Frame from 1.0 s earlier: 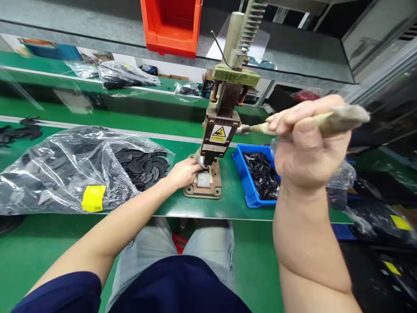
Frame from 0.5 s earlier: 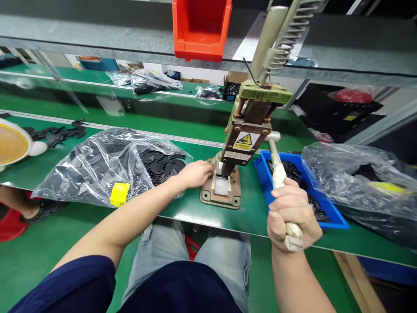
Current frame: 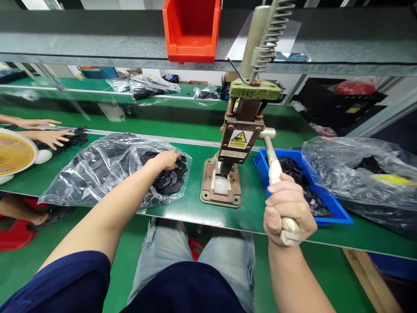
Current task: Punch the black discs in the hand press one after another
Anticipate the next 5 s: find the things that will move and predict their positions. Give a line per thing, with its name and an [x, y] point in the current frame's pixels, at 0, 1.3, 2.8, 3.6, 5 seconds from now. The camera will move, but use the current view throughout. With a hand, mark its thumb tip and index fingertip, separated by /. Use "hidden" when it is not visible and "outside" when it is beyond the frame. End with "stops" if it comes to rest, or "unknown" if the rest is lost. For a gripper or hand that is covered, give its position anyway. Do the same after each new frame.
black crescent disc: [180, 159] [219, 176] stops
black crescent disc: hidden hidden [181, 159] [185, 164] [212, 173]
left hand: [176, 166]/[180, 159] [220, 175]/[214, 173] [175, 164]/[179, 161] [181, 168]/[183, 163] [218, 174]/[211, 173]

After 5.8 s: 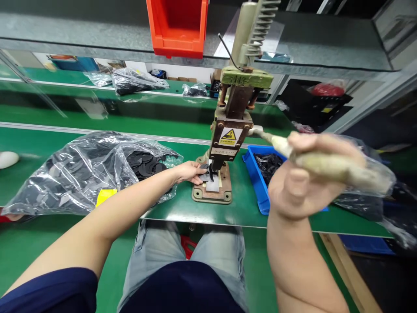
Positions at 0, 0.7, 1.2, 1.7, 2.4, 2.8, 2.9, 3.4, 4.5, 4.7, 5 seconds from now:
tape-wrapped press lever: [309, 159] [327, 123] stops
black crescent disc: [211, 172] [199, 211] [205, 211] [206, 210] [179, 168] [179, 124] [182, 126] [177, 135] stops
black crescent disc: [204, 171] [199, 198] [201, 199] [202, 205] hidden hidden hidden hidden hidden hidden hidden
thin black plastic strip: hidden hidden hidden hidden hidden hidden hidden hidden [282, 209] [250, 226] [226, 223]
left hand: [211, 171]/[203, 172] [209, 199]/[196, 200] [210, 198]/[198, 199] [207, 200]/[192, 203] [185, 168]/[181, 172] [178, 128]/[177, 125] [179, 132]/[179, 130] [197, 190]/[196, 185] [195, 193]/[190, 187] [193, 194]/[189, 188] [191, 196]/[188, 190]
right hand: [300, 169]/[317, 144] [201, 204]/[205, 201] [208, 203]/[206, 201] [208, 209]/[204, 205] [230, 202]/[228, 196] [234, 203]/[230, 201] [234, 204]/[230, 201] [246, 201]/[242, 198] [282, 207]/[280, 201] [251, 223]/[249, 218] [232, 222]/[231, 217]

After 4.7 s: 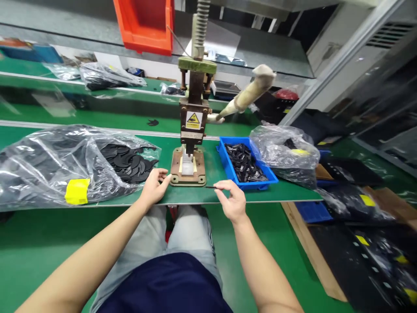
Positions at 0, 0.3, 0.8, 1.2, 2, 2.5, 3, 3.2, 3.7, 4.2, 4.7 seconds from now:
tape-wrapped press lever: [242, 99] [242, 99] [242, 99] [242, 99] [218, 135] [218, 143] stops
thin black plastic strip: [212, 186] [194, 187] [184, 184] [180, 154] [184, 155] [183, 154] [183, 154] [183, 154] [183, 154] hidden hidden
black crescent disc: hidden hidden hidden hidden hidden [153, 159] [161, 165] [161, 160] [165, 154] [183, 155] [183, 157]
left hand: [170, 176]/[166, 172] [168, 178]/[165, 173] [187, 186]/[184, 191] [183, 158]/[180, 158] [185, 159]/[186, 161] [154, 162]/[153, 157] [164, 159]/[161, 156] [164, 166]/[163, 156] [168, 158]/[164, 155] [189, 157]/[182, 158] [190, 158]/[185, 157]
right hand: [217, 190]/[216, 187] [203, 192]/[201, 188] [191, 191]/[188, 187] [230, 148]/[231, 144] [218, 148]/[223, 156] [215, 164]/[219, 171] stops

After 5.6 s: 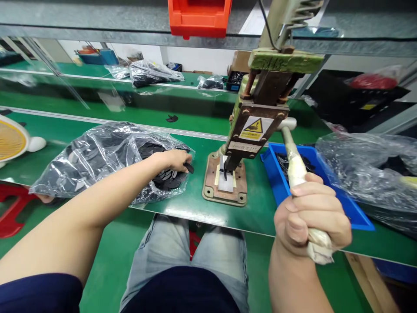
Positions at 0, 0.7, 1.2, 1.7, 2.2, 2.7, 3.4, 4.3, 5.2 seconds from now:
tape-wrapped press lever: [299, 178] [298, 178] [298, 178] [367, 128] [412, 104] stops
black crescent disc: [226, 170] [226, 170] [226, 170] [224, 170] [216, 199] [209, 201] [209, 209] [199, 122] [199, 122]
black crescent disc: [188, 165] [215, 166] [216, 168] [215, 169] [208, 193] [204, 195] [208, 210] hidden hidden
left hand: [187, 172]/[188, 164] [218, 170]/[214, 168] [222, 171]/[215, 169] [222, 169]/[213, 169] [217, 194]/[206, 195] [212, 194]/[202, 193] [213, 198]/[204, 197] [199, 139]/[195, 143] [197, 197]/[193, 200]
right hand: [294, 215]/[295, 222] [294, 217]/[293, 220] [297, 216]/[295, 221] [387, 153]/outside [211, 199]/[216, 195] [213, 204]/[211, 200] [216, 212]/[212, 207] [304, 214]/[301, 206] unknown

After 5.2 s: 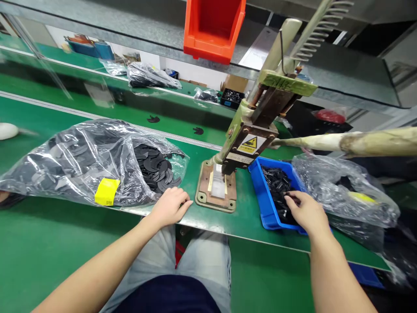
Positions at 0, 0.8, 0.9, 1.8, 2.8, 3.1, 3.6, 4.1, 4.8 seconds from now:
tape-wrapped press lever: [345, 143] [345, 143] [345, 143] [362, 144] [282, 188] stops
thin black plastic strip: hidden [220, 210] [214, 211] [218, 180] [219, 177] [219, 177] [219, 177] [219, 177] hidden
black crescent disc: hidden hidden hidden hidden hidden [179, 153] [179, 156] [179, 158] [212, 177]
left hand: [190, 202]/[186, 204] [207, 203]/[208, 193] [212, 216]/[214, 206] [209, 178]/[211, 178] [200, 168]/[200, 168] [174, 154]/[176, 151] [176, 159]/[183, 153] [177, 156]/[180, 155] [216, 176]/[207, 179]

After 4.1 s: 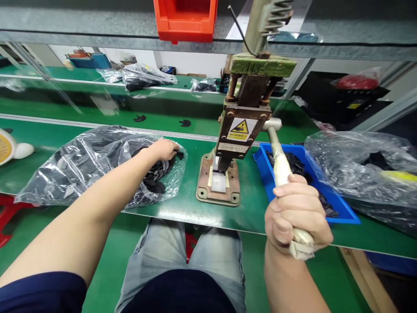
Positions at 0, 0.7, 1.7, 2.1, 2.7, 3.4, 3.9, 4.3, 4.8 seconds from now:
black crescent disc: [179, 155] [211, 171] [218, 172] stops
black crescent disc: hidden hidden hidden [182, 154] [202, 164] [206, 165] [208, 168] stops
left hand: [175, 154]/[179, 152] [215, 170]/[206, 174] [198, 169]/[199, 168] [180, 159]/[184, 152] [207, 167]/[203, 167] [209, 166]/[207, 168] [213, 169]/[209, 172] [215, 170]/[209, 172] [216, 171]/[210, 172]
right hand: [277, 215]/[277, 220] [279, 216]/[278, 221] [276, 214]/[279, 220] [277, 214]/[280, 220] [279, 213]/[285, 221] [277, 216]/[286, 222] [278, 216]/[284, 220] [278, 216]/[288, 221] [284, 213]/[289, 219]

